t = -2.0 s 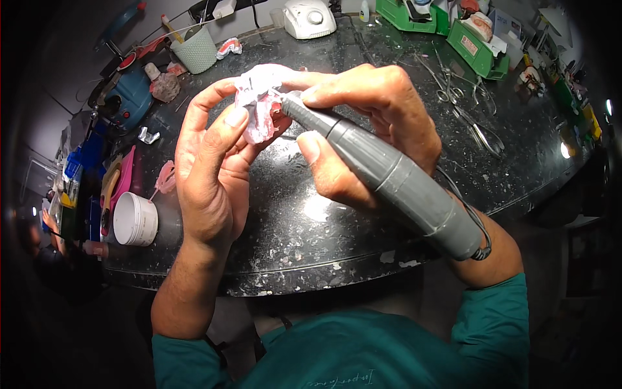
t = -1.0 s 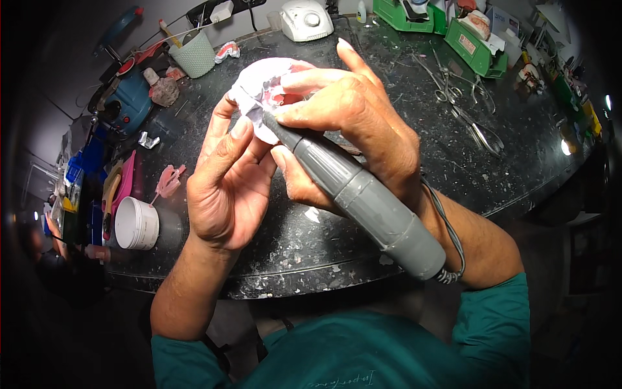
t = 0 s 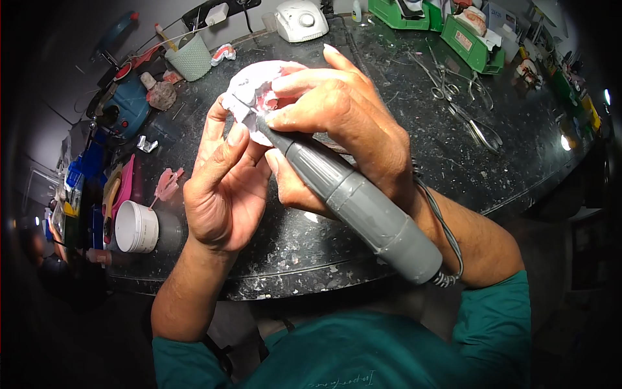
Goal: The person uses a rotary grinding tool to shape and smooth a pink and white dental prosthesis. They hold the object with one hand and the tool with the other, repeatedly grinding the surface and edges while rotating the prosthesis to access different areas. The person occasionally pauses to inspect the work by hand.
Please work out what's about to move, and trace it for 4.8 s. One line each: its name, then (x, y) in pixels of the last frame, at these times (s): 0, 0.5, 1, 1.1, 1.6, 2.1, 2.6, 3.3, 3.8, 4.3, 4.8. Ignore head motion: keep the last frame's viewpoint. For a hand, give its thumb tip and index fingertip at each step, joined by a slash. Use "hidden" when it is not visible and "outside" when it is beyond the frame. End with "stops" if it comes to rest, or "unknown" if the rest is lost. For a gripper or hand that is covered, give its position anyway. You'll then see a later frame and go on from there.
gray rotary grinding tool: (354, 199) (355, 200) (351, 197) (354, 199) (369, 202) (348, 197) (350, 198) (365, 201) (352, 196) (350, 194) (346, 196)
left hand: (230, 131)/(236, 93) (229, 133)/(237, 92) (229, 131)/(235, 91) (229, 130)/(235, 91) (225, 131)/(238, 94) (228, 131)/(240, 94) (230, 131)/(236, 93) (226, 132)/(243, 95) (241, 132)/(239, 94) stops
right hand: (285, 156)/(279, 123) (281, 161)/(280, 124) (282, 163)/(280, 124) (277, 172)/(282, 124) (279, 181)/(291, 127) (283, 152)/(278, 123) (283, 152)/(278, 126) (277, 179)/(288, 125) (283, 148)/(280, 118) (284, 150)/(275, 120) (284, 153)/(277, 125)

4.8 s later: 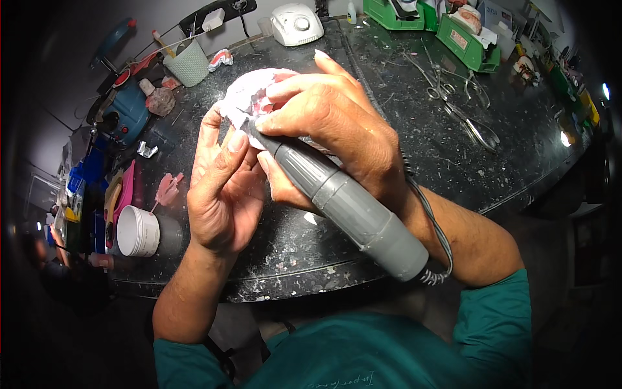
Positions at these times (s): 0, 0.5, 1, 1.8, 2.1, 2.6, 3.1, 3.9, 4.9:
pink and white dental prosthesis: (251, 99) (251, 99) (251, 98) (252, 100) (251, 98) (252, 98) (251, 101) (278, 125) (226, 145)
gray rotary grinding tool: (339, 198) (338, 197) (343, 198) (353, 203) (342, 196) (346, 196) (362, 198) (377, 82) (373, 85)
wooden-handled wax knife: hidden hidden hidden hidden hidden hidden hidden (335, 139) (315, 75)
left hand: (235, 138)/(231, 101) (233, 139)/(231, 100) (235, 138)/(230, 99) (227, 139)/(233, 99) (235, 137)/(233, 99) (238, 140)/(230, 101) (234, 138)/(231, 100) (261, 138)/(266, 116) (192, 120)/(246, 107)
right hand: (278, 157)/(269, 130) (279, 156)/(269, 132) (279, 155)/(271, 132) (270, 185)/(279, 128) (273, 169)/(275, 129) (271, 169)/(273, 123) (272, 179)/(286, 129) (366, 92)/(389, 94) (328, 91)/(331, 85)

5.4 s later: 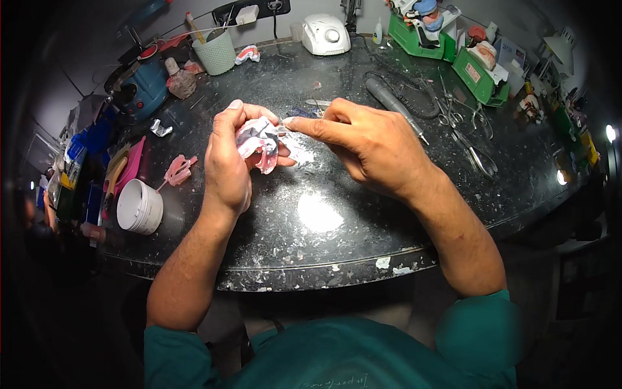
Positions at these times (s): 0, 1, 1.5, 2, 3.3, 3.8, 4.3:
pink and white dental prosthesis: (258, 142) (262, 153) (271, 147) (269, 154) (257, 158) (258, 133) (266, 139)
wooden-handled wax knife: (294, 126) (288, 149) (294, 144) (298, 147) (289, 142) (292, 147) (294, 146)
left hand: (232, 102)/(277, 119) (238, 113)/(279, 141) (250, 114)/(281, 128) (261, 126)/(286, 132) (257, 124)/(283, 135) (236, 110)/(275, 99) (248, 118)/(294, 107)
right hand: (328, 142)/(297, 122) (308, 162)/(306, 147) (314, 157)/(320, 150) (316, 160)/(323, 150) (305, 150)/(310, 140) (300, 159)/(301, 142) (307, 158)/(304, 142)

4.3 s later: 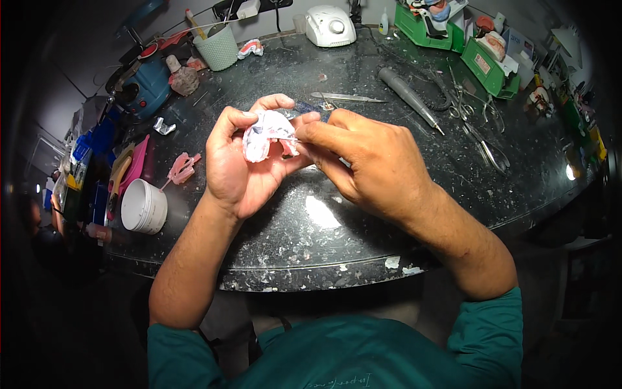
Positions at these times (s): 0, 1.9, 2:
pink and white dental prosthesis: (269, 134) (238, 142) (240, 144)
wooden-handled wax knife: (297, 141) (270, 171) (270, 172)
left hand: (249, 113)/(298, 100) (215, 87)/(233, 126) (218, 88)/(236, 128)
right hand: (312, 154)/(309, 137) (305, 196)/(306, 184) (306, 197)/(307, 185)

